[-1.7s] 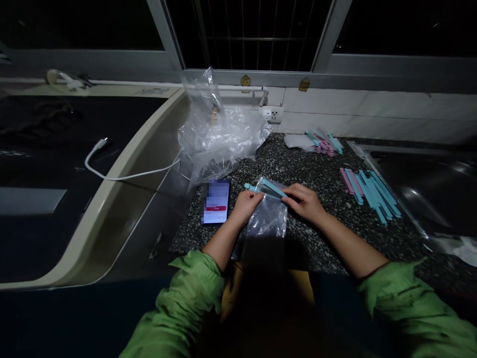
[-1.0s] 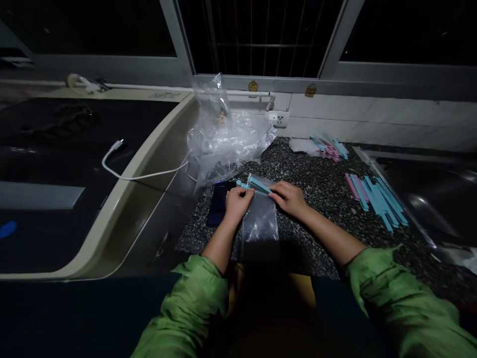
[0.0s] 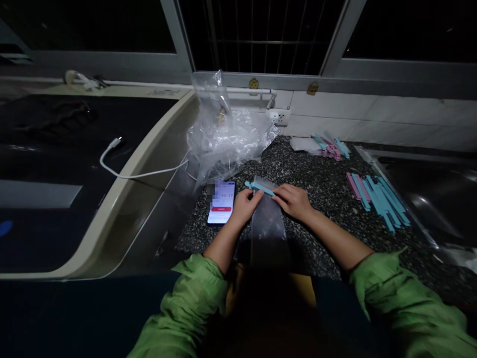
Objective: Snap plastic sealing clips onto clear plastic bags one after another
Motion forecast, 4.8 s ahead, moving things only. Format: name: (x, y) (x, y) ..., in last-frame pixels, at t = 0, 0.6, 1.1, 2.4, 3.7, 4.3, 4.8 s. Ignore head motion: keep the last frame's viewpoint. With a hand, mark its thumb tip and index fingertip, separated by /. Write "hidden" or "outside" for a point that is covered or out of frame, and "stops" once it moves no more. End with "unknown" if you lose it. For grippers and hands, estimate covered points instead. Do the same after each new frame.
light blue sealing clip: (262, 189) (262, 193) (275, 203) (271, 197) (277, 189) (284, 180) (286, 177)
small clear plastic bag: (268, 216) (268, 217) (270, 222) (272, 220) (275, 212) (279, 206) (281, 204)
left hand: (263, 191)/(258, 202) (262, 189)/(254, 205) (273, 196)/(265, 209) (265, 190)/(261, 198) (272, 198)/(266, 208) stops
right hand: (273, 196)/(270, 193) (272, 200)/(271, 196) (280, 202)/(277, 197) (281, 205)/(283, 204) (286, 196)/(287, 194) (292, 189)/(292, 187) (296, 187)/(296, 184)

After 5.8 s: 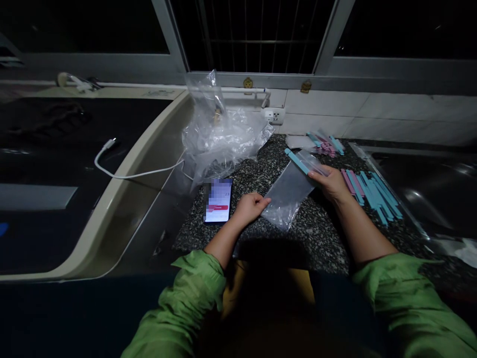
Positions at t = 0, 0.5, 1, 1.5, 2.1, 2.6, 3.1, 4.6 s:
light blue sealing clip: (300, 163) (293, 170) (273, 197) (265, 181) (260, 181) (260, 180) (259, 179) (266, 184)
small clear plastic bag: (289, 191) (287, 198) (280, 221) (281, 204) (277, 204) (277, 200) (277, 200) (277, 205)
left hand: (270, 199)/(262, 209) (272, 200)/(268, 207) (270, 196)/(265, 200) (258, 184)/(255, 187) (254, 181)/(253, 186) (253, 182)/(254, 185) (254, 182)/(254, 183) (261, 183)/(260, 187)
right hand: (307, 173)/(306, 170) (302, 179)/(301, 176) (284, 201)/(284, 198) (284, 191)/(287, 195) (283, 194)/(287, 199) (284, 196)/(290, 200) (291, 201)/(298, 204) (298, 187)/(299, 176)

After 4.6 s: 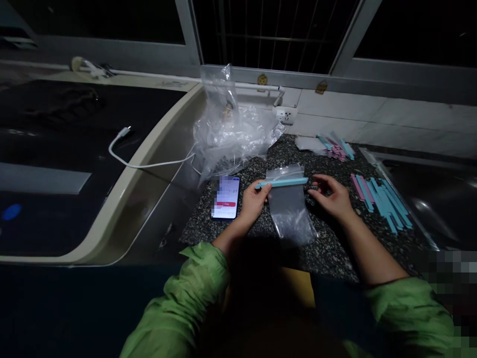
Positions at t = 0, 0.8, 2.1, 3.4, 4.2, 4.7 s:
light blue sealing clip: (282, 183) (286, 181) (347, 134) (333, 140) stops
small clear plastic bag: (290, 206) (290, 208) (324, 135) (316, 140) stops
large clear plastic bag: hidden hidden hidden hidden (229, 152) (250, 144)
left hand: (272, 182)/(270, 186) (281, 194)/(279, 196) (310, 149)/(306, 145) (253, 192)/(243, 180) (215, 164)/(216, 164) (223, 155)/(225, 159)
right hand: (308, 189)/(310, 178) (306, 189)/(306, 186) (343, 147)/(343, 148) (264, 152)/(262, 151) (237, 146)/(232, 146) (284, 131)/(285, 116)

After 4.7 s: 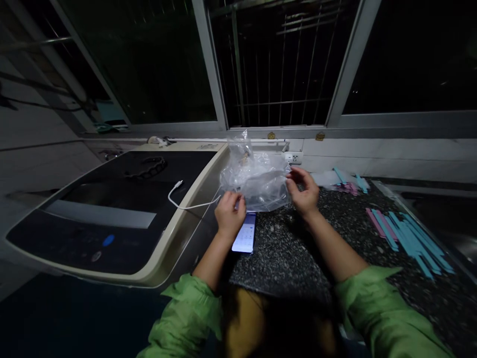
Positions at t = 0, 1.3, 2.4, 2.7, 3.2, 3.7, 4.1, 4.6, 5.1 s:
large clear plastic bag: (263, 189) (305, 216) (307, 213) (307, 212) (309, 210) (315, 207) stops
left hand: (243, 198)/(245, 200) (281, 228)/(273, 214) (295, 231)/(296, 230) (298, 232)/(296, 227) (294, 231)/(296, 231) (289, 226)/(289, 228) (288, 225)/(287, 227) (287, 224)/(285, 226) (291, 228)/(290, 231)
right hand: (288, 179)/(288, 168) (328, 213)/(333, 219) (330, 212)/(331, 215) (329, 213)/(329, 215) (333, 211)/(333, 214) (348, 207)/(347, 210) (340, 212)/(342, 208) (343, 210)/(341, 210) (351, 210)/(345, 210)

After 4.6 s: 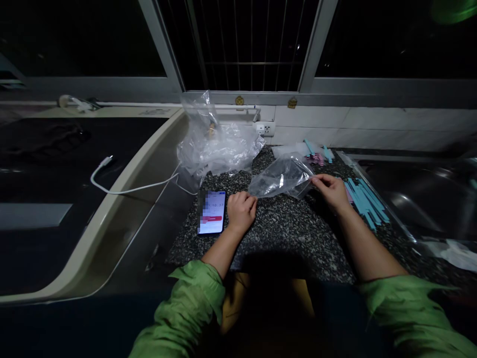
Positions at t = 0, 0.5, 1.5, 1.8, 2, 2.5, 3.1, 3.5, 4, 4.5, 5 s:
large clear plastic bag: (282, 178) (285, 178) (291, 179) (291, 192) (294, 210) (291, 223) (288, 221) (288, 218) (288, 215) (280, 215) (282, 224)
left hand: (256, 199)/(255, 202) (261, 203)/(260, 205) (260, 202)/(259, 204) (265, 222)/(269, 220) (266, 240)/(268, 240) (257, 222)/(257, 214) (249, 195)/(248, 202) (244, 193)/(244, 198) (255, 197)/(251, 202) (249, 196)/(245, 200) (255, 223)/(251, 226)
right hand: (310, 180)/(309, 179) (318, 179)/(312, 180) (326, 177)/(324, 178) (330, 172)/(320, 182) (326, 175)/(316, 188) (298, 195)/(301, 198) (294, 195)/(293, 197) (309, 183)/(308, 184) (313, 179)/(311, 178) (308, 192)/(314, 203) (299, 204)/(307, 206)

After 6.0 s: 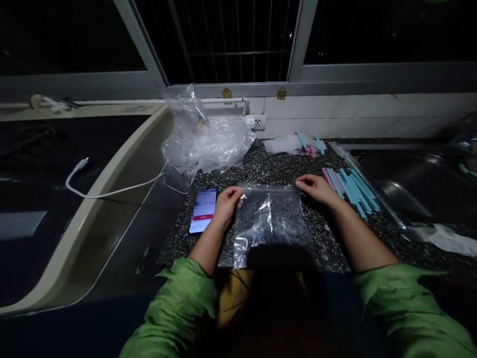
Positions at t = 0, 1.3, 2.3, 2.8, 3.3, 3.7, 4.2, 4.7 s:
large clear plastic bag: (271, 227) (267, 204) (268, 194) (281, 222) (283, 245) (281, 238) (275, 234) (278, 236)
left hand: (246, 189)/(241, 193) (228, 183)/(225, 189) (233, 188)/(234, 191) (251, 198)/(249, 204) (255, 205)/(252, 209) (248, 194)/(247, 197) (243, 192)/(240, 195) (246, 195)/(245, 198)
right hand: (292, 185)/(293, 185) (290, 186)/(294, 189) (299, 190)/(304, 192) (303, 179)/(302, 176) (276, 204)/(279, 207) (269, 199)/(272, 200) (261, 197)/(264, 199) (262, 197)/(264, 200)

